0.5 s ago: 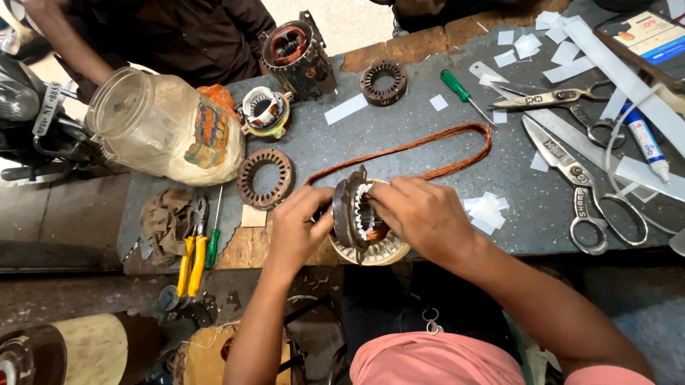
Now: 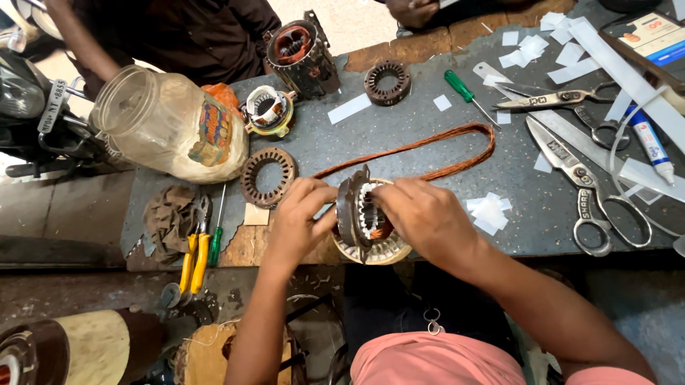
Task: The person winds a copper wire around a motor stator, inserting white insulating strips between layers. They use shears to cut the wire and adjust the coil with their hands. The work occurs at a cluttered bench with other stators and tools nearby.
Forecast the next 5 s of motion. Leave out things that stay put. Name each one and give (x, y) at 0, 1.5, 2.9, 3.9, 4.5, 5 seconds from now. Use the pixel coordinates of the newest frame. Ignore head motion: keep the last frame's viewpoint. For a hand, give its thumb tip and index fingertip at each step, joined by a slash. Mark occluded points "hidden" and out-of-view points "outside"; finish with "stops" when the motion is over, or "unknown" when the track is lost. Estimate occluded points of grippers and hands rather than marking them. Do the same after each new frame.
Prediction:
dark motor stator with copper windings: (360, 214) (356, 216) (361, 217) (379, 215) stops
small white insulating strip: hidden hidden hidden (430, 284) (416, 299) (384, 201)
left hand: (335, 211)/(332, 194) (330, 207)/(330, 196) (340, 200)/(341, 190) (421, 290)/(422, 271) (400, 308)/(399, 298) (351, 204)/(353, 191)
right hand: (378, 203)/(380, 192) (380, 207)/(379, 191) (407, 195)/(401, 157) (442, 293)/(441, 276) (432, 300)/(430, 292) (398, 210)/(395, 204)

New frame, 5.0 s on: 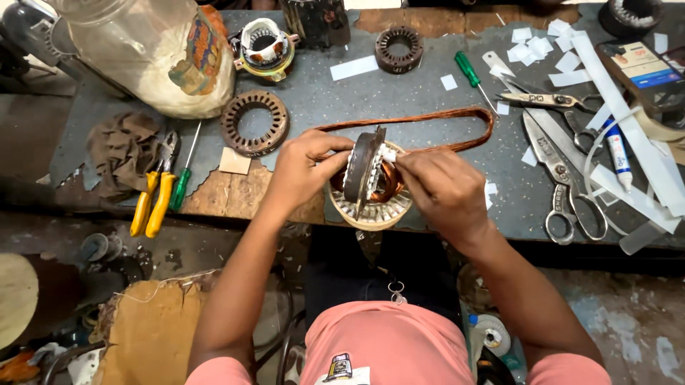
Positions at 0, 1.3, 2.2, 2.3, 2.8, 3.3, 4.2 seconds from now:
small white insulating strip: (390, 155) (391, 165) (412, 158) (421, 147) (387, 154) (394, 165) (386, 160)
left hand: (347, 156)/(350, 143) (350, 161)/(356, 151) (351, 159)/(352, 149) (349, 159)/(351, 147) (351, 157)/(354, 150) (349, 158)/(352, 152) (362, 160)/(367, 140)
right hand: (401, 168)/(402, 160) (402, 178)/(404, 169) (422, 169)/(426, 161) (431, 159)/(431, 148) (387, 163)/(389, 139) (406, 173)/(408, 158) (396, 176)/(394, 165)

